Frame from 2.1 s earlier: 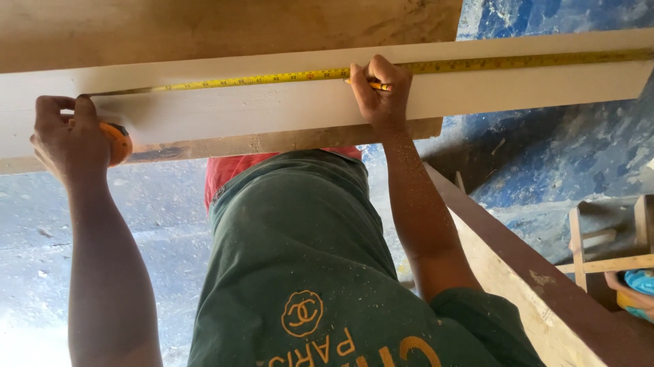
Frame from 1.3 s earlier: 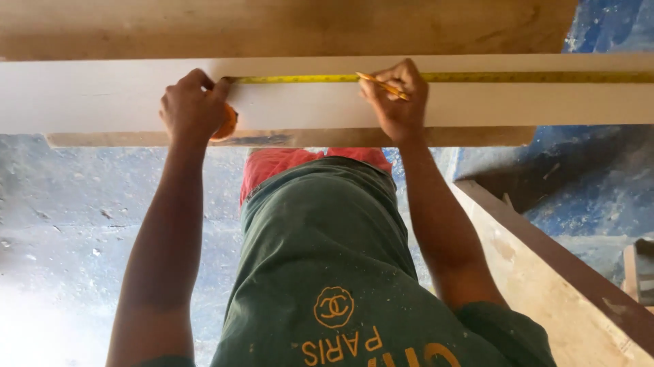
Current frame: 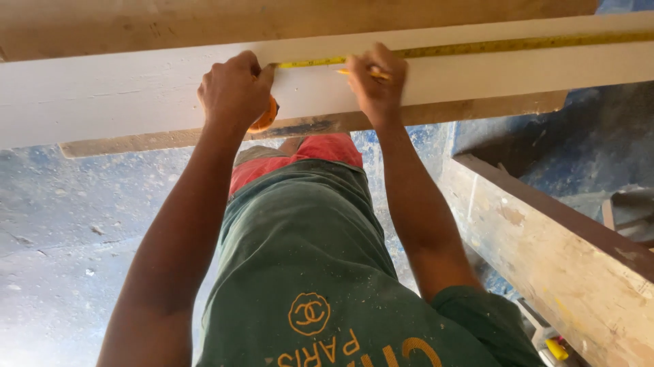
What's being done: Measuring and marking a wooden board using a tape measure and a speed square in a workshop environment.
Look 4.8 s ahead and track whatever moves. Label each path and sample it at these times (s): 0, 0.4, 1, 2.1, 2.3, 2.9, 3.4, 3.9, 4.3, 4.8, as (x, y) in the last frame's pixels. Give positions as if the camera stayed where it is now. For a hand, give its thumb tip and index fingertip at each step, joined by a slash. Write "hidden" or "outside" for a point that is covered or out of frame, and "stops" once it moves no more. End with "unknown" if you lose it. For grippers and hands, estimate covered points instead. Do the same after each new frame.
orange tape measure: (264, 114) (293, 175) (134, 232) outside outside outside stops
yellow pencil: (368, 73) (574, 121) (144, 180) outside outside outside outside outside outside outside
left hand: (268, 66)/(258, 83) (329, 143)/(338, 139) (70, 212)/(93, 204) outside outside outside outside outside outside outside
right hand: (354, 60)/(375, 80) (631, 117)/(608, 108) (115, 185)/(112, 177) outside outside outside outside outside outside outside

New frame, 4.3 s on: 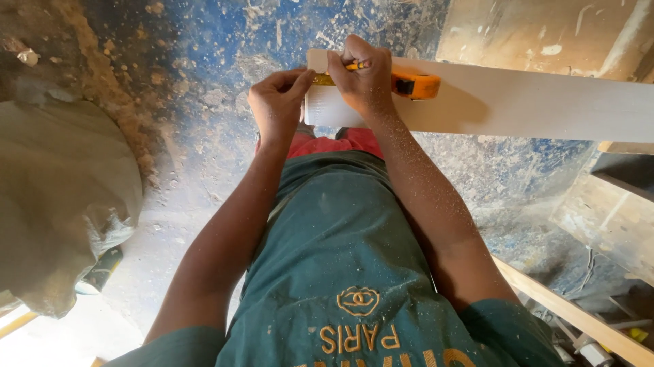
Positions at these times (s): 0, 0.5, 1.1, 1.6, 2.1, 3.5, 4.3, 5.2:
orange tape measure: (417, 86) (417, 86) (417, 86) hidden hidden outside outside outside
yellow pencil: (355, 66) (353, 65) (352, 65) (327, 38) (304, 14) (524, 70) (538, 72) (501, 70)
left hand: (309, 72)/(307, 72) (307, 75)/(306, 72) (308, 76)/(306, 72) (301, 48)/(299, 43) (280, 32)/(275, 29) (308, 58)/(292, 64) stops
right hand: (331, 50)/(353, 70) (330, 49)/(352, 69) (330, 48)/(351, 69) (329, 20)/(338, 29) (302, 9)/(325, 20) (508, 47)/(522, 71) (512, 56)/(525, 76) (484, 54)/(503, 73)

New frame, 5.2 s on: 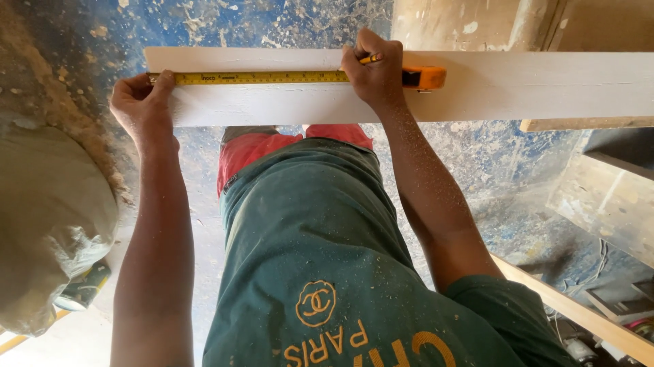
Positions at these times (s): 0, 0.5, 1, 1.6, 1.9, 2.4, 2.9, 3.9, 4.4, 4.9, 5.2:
orange tape measure: (424, 79) (424, 79) (493, 75) (626, 79) (605, 80) (605, 80) (605, 80) hidden hidden hidden outside
yellow pencil: (365, 60) (367, 60) (423, 58) (556, 63) (556, 64) (546, 62) (544, 63) hidden hidden hidden outside
left hand: (168, 71)/(152, 79) (167, 70)/(152, 78) (167, 72)/(153, 75) (429, 71)/(425, 42) (438, 72)/(426, 47) (436, 70)/(423, 46) (439, 69)/(426, 46) (562, 162)/(558, 139) (626, 115)/(643, 95) outside (549, 67)/(556, 45)
right hand: (345, 45)/(365, 63) (345, 44)/(365, 64) (402, 40)/(418, 60) (536, 44)/(554, 68) (535, 46)/(552, 68) (524, 51)/(548, 68) (524, 50)/(544, 67) (576, 199)/(588, 204) unknown

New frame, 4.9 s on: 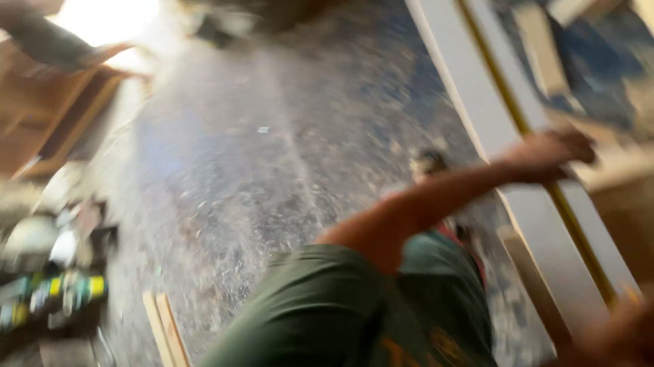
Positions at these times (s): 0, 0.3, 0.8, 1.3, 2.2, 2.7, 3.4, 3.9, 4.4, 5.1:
orange tape measure: hidden (545, 147) (570, 143) (570, 143) (570, 143) (570, 143) (570, 143) (532, 117) (501, 96) (645, 69)
yellow pencil: hidden (504, 120) (514, 111) (475, 102) (531, 113) (526, 113) (521, 114) hidden hidden outside
left hand: (576, 179)/(589, 161) (388, 97)/(383, 73) (388, 95)/(378, 68) (389, 95)/(377, 68) (388, 95)/(379, 68) (386, 92)/(377, 67) (372, 92)/(367, 67) (384, 95)/(379, 54) (388, 65)/(401, 58) (491, 160)/(496, 151)
right hand: (635, 284)/(648, 293) (493, 106)/(504, 122) (495, 88)/(510, 112) (456, 83)/(473, 105) (510, 98)/(526, 118) (507, 98)/(524, 117) (503, 105)/(504, 95) unknown

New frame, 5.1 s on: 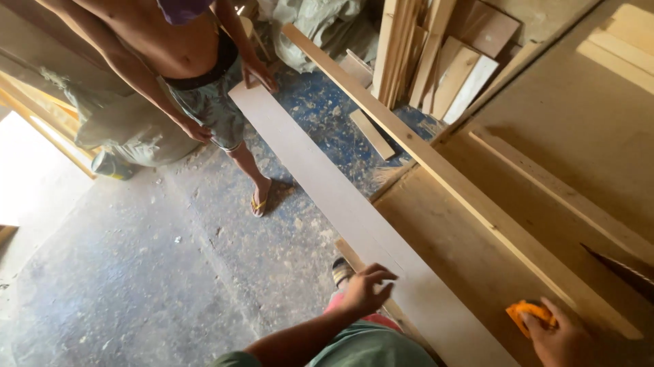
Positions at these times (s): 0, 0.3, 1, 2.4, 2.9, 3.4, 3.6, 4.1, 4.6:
orange tape measure: (529, 316) (536, 302) stops
yellow pencil: (547, 320) outside outside outside outside outside outside outside outside
metal speed square: hidden (642, 356) outside outside outside outside outside outside outside
left hand: (391, 287)/(397, 282) (354, 306)/(358, 303) outside/(382, 366) outside outside outside outside outside outside
right hand: (524, 316)/(543, 303) (611, 359)/outside outside outside outside outside outside outside outside

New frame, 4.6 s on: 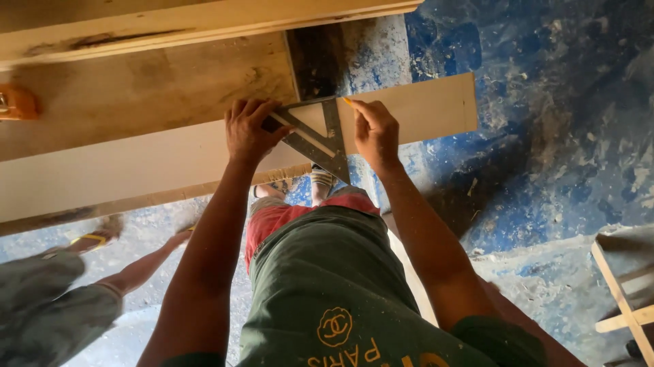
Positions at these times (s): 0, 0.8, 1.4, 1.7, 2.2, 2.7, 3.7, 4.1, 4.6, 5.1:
yellow pencil: (352, 104) (389, 142) (304, 167) (288, 165) (255, 155) (203, 146) (206, 170) (173, 122) (197, 110) (181, 141)
metal speed square: (319, 133) (267, 114) (189, 158) (187, 157) (191, 155) (185, 158) (182, 156) (48, 159) (68, 192) (120, 166)
long white board: (163, 160) (163, 160) (163, 160) (163, 160) (163, 160) (163, 160) (163, 160) (30, 194) (99, 171) (136, 156)
left hand: (292, 128)/(278, 102) (222, 103)/(222, 94) (143, 137)/(144, 133) (140, 132)/(142, 127) (149, 134)/(147, 127) (138, 134)/(138, 130) (134, 132)/(135, 127) outside outside (74, 144)/(69, 140)
right hand: (356, 109)/(348, 105) (387, 143)/(383, 135) (298, 167)/(296, 161) (283, 165)/(280, 158) (252, 157)/(250, 150) (203, 151)/(197, 136) (208, 178)/(198, 163) (183, 187)/(159, 134) (222, 181)/(186, 121) (189, 145)/(181, 134)

